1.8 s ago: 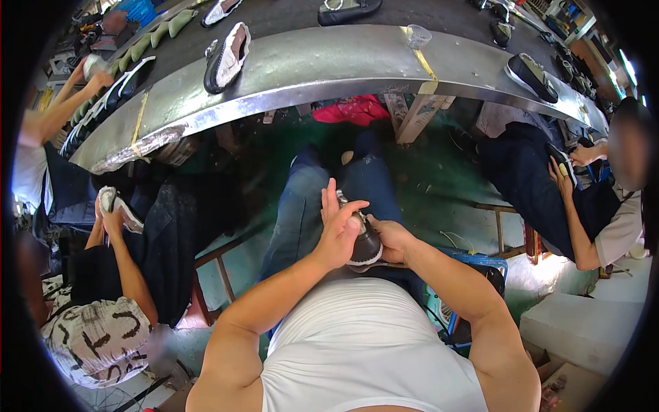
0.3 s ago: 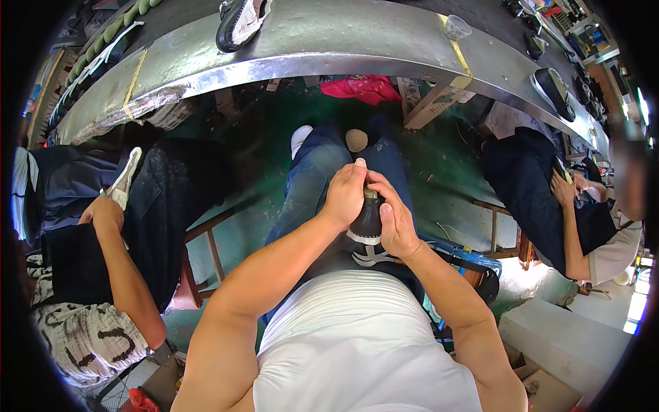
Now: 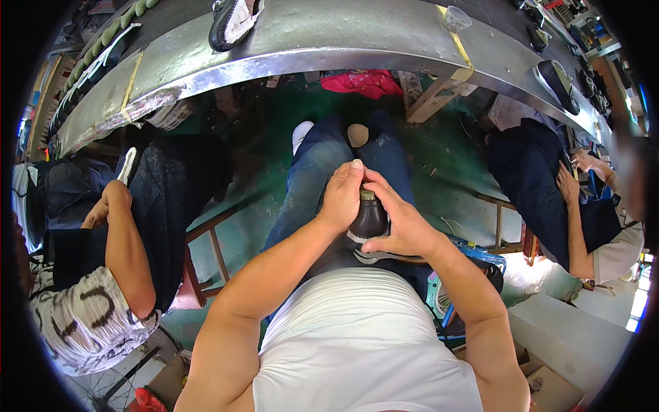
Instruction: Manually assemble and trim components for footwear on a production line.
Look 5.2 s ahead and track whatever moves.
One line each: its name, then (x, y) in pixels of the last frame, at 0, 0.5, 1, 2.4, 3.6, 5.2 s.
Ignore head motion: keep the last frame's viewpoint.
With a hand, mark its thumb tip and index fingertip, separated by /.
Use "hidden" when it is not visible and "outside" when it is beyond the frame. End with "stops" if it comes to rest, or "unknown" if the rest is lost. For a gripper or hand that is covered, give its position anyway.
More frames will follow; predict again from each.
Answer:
black and olive loafer on a last: (368, 214) (364, 180) (376, 158) (373, 206) (378, 191) (345, 195)
metal lasting pliers: (385, 256) (385, 256) (397, 257) (385, 236) (399, 192) (375, 210)
left hand: (354, 160)/(372, 180) (352, 207)/(349, 156) (376, 187)/(361, 136) (344, 208)/(352, 200) (368, 219)/(376, 191) (322, 230)/(315, 185)
right hand: (367, 228)/(368, 185) (370, 205)/(376, 153) (408, 272)/(413, 247) (402, 253)/(401, 240) (402, 205)/(407, 203) (378, 228)/(378, 230)

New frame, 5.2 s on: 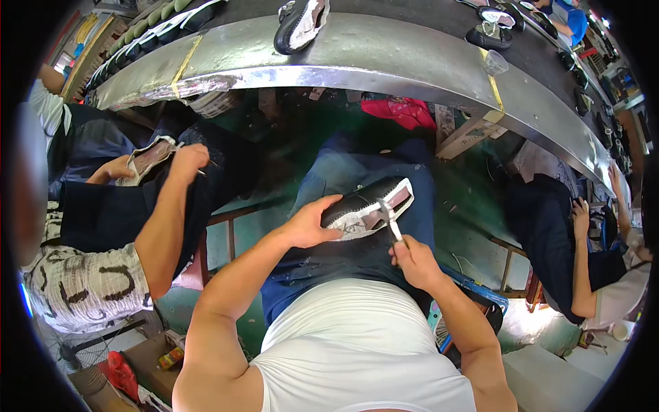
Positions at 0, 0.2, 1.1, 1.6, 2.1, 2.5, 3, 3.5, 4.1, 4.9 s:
black and olive loafer on a last: (368, 208) (372, 194) (396, 219) (386, 213) (385, 212) (391, 213) (390, 215) (389, 217) (395, 175) (416, 96)
metal lasting pliers: (393, 226) (420, 234) (400, 240) (391, 237) (391, 231) (391, 235) (399, 201) (401, 228) (420, 246) (395, 257)
left hand: (340, 236)/(342, 194) (358, 211)/(352, 166) (379, 222)/(377, 221) (378, 219)/(367, 191) (377, 217)/(370, 189) (381, 217)/(383, 188) (384, 219)/(395, 198) (378, 240)/(368, 198) (376, 201)/(384, 171) (391, 73)/(433, 92)
right hand: (393, 244)/(392, 247) (423, 244)/(414, 251) (421, 257)/(424, 249) (411, 246)/(414, 233) (400, 248)/(402, 248) (399, 251)/(398, 251) (414, 211)/(417, 223) (410, 241)/(418, 242) (430, 254)/(425, 263) (429, 181)/(457, 131)

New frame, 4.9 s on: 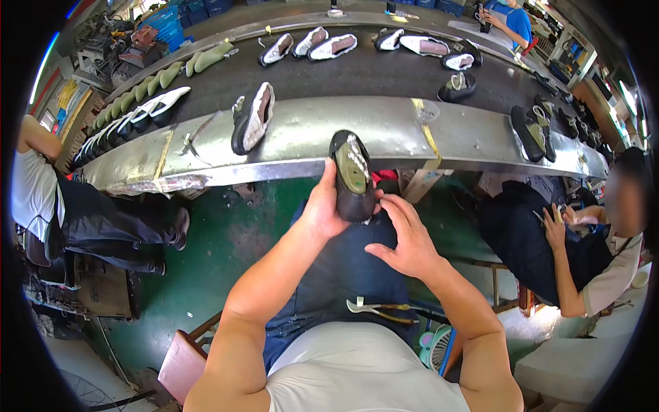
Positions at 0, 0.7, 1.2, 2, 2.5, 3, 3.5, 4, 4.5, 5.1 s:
black and olive loafer on a last: (351, 175) (357, 116) (339, 87) (328, 85) (331, 84) (329, 83) (330, 84) (314, 98) (361, 66) (396, 69)
metal lasting pliers: (379, 310) (379, 310) (379, 310) (384, 259) (355, 112) (349, 104) (353, 91) (356, 155) (458, 131) (459, 142)
left hand: (326, 160)/(366, 167) (365, 152)/(338, 100) (345, 105)/(333, 59) (324, 71)/(314, 42) (328, 79)/(320, 39) (326, 79)/(318, 38) (325, 78)/(317, 39) (308, 108)/(310, 72) (352, 79)/(357, 49) (360, 59)/(360, 50)
right hand: (371, 247)/(385, 200) (355, 131)/(369, 107) (354, 131)/(360, 95) (392, 268)/(384, 260) (355, 122)/(354, 106) (343, 107)/(341, 107) (350, 93)/(355, 84) (368, 158)/(367, 147) (465, 141)/(470, 133) (465, 147)/(471, 136)

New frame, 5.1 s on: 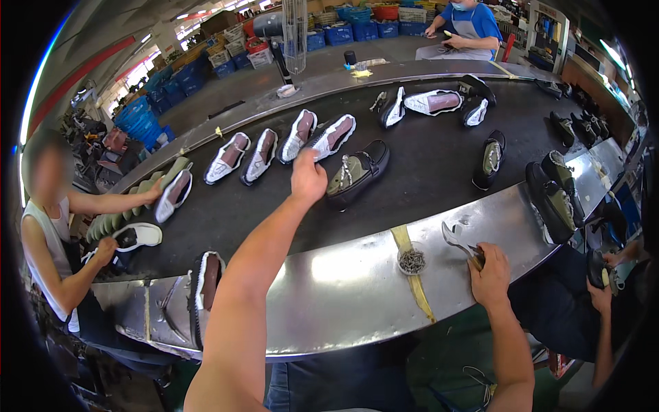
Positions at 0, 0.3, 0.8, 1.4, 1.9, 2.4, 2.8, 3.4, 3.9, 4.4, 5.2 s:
metal lasting pliers: (465, 247) (458, 244) (457, 263) outside outside outside outside outside stops
black and olive loafer on a last: (298, 135) (298, 137) (279, 262) outside outside outside outside outside outside outside outside
left hand: (317, 165)/(314, 150) (325, 154)/(301, 146) (294, 308)/(293, 287) outside/(353, 389) outside/(313, 395) outside/(304, 394) (306, 400)/(301, 384) outside outside outside (328, 406)/(346, 402)
right hand: (474, 262)/(480, 246) (475, 268)/(482, 252) (470, 255)/(477, 239) (411, 403)/(415, 396) outside outside outside/(341, 406) (367, 408)/outside outside outside outside

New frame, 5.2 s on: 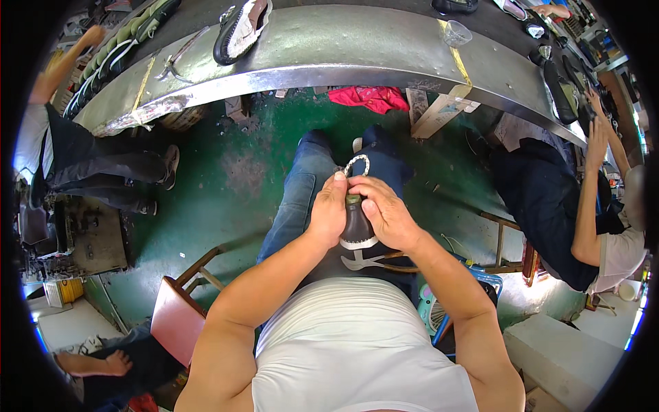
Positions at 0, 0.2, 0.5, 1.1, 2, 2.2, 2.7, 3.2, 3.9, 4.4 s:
metal lasting pliers: (377, 263) (377, 263) (377, 263) (377, 263) (393, 286) (411, 268) (379, 254) (360, 258) (348, 250) (385, 230)
black and olive loafer on a last: (357, 218) (353, 219) (363, 216) (354, 207) (357, 215) (359, 211) (361, 217) (365, 217) (358, 212) (368, 208)
left hand: (334, 175)/(353, 180) (332, 179)/(346, 180) (349, 214)/(355, 181) (362, 237)/(340, 183) (352, 194)/(348, 199) (341, 216)/(346, 210) (346, 249)/(347, 209) (349, 253)/(347, 206) (329, 204)/(340, 202) (353, 225)/(360, 202)
right hand: (359, 209)/(352, 191) (355, 247)/(348, 191) (371, 242)/(370, 191) (359, 233)/(363, 183) (410, 283)/(412, 263) (413, 275)/(407, 265) (391, 252)/(391, 229) (380, 264)/(383, 256) (371, 263)/(370, 248) (395, 240)/(398, 231)

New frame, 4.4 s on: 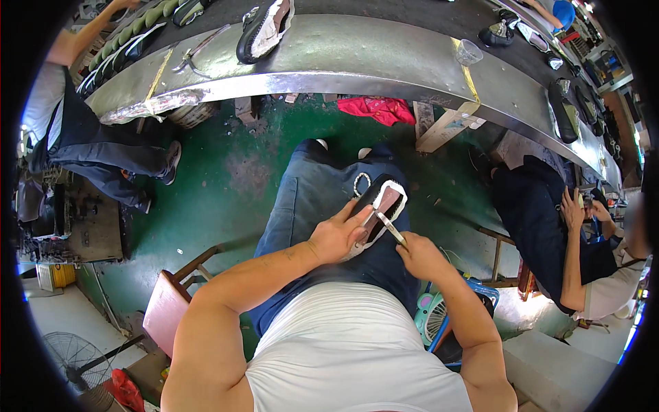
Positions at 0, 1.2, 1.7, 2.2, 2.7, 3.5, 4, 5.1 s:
metal lasting pliers: (392, 230) (369, 247) (416, 240) (393, 238) (393, 235) (384, 226) (392, 215) (391, 205)
black and olive loafer on a last: (375, 213) (364, 216) (364, 200) (363, 215) (368, 219) (360, 216) stops
left hand: (359, 229)/(367, 206) (348, 251)/(339, 211) (367, 198)/(352, 145) (354, 218)/(354, 193) (361, 213)/(353, 218) (357, 197)/(356, 188) (357, 198)/(358, 191) (377, 209)/(355, 195)
right hand: (399, 245)/(402, 237) (371, 254)/(380, 250) (417, 246)/(407, 250) (393, 260)/(395, 258) (391, 256)/(393, 256) (386, 242)/(392, 238) (395, 240)/(395, 242) (393, 217)/(400, 230)

